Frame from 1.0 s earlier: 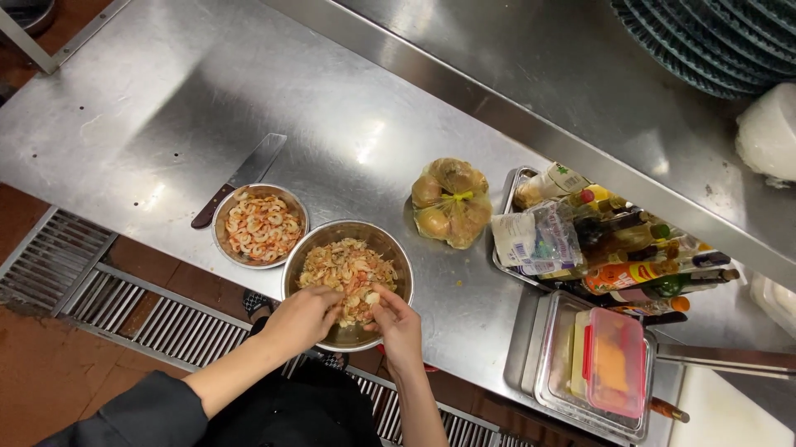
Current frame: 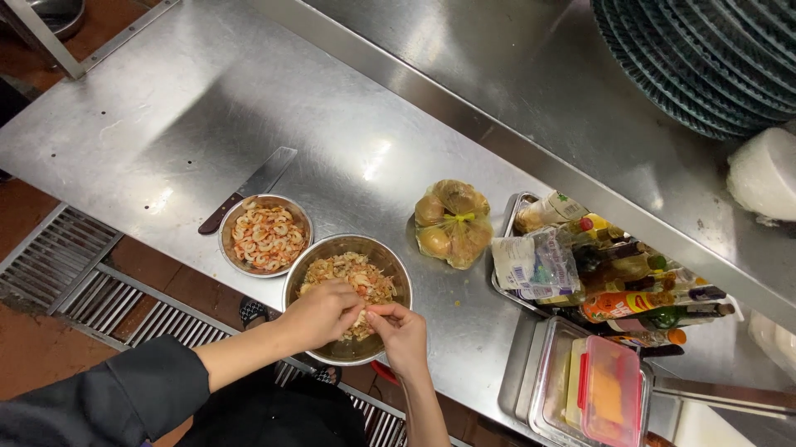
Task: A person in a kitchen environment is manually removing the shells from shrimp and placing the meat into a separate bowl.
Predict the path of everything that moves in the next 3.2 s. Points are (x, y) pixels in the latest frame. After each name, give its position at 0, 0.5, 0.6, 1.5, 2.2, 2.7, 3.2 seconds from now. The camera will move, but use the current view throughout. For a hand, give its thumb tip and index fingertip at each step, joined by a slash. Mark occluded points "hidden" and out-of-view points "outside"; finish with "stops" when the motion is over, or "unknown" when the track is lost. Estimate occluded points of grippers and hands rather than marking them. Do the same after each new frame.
small cooked shrimp: (364, 308) (374, 293) (374, 294) (316, 262) hidden hidden hidden
small cooked shrimp: hidden hidden hidden hidden (346, 295) (382, 275) (369, 300)
left hand: (361, 311)/(366, 307) (343, 319)/(340, 324) (339, 326)/(347, 312) (325, 322)/(321, 321) (343, 311)/(340, 295) (378, 281)/(380, 269) (367, 301)/(374, 295)
right hand: (367, 314)/(366, 309) (382, 305)/(386, 295) (382, 306)/(387, 293) (325, 272)/(333, 255) (365, 322)/(367, 303) (380, 289)/(376, 289) (373, 304)/(375, 296)

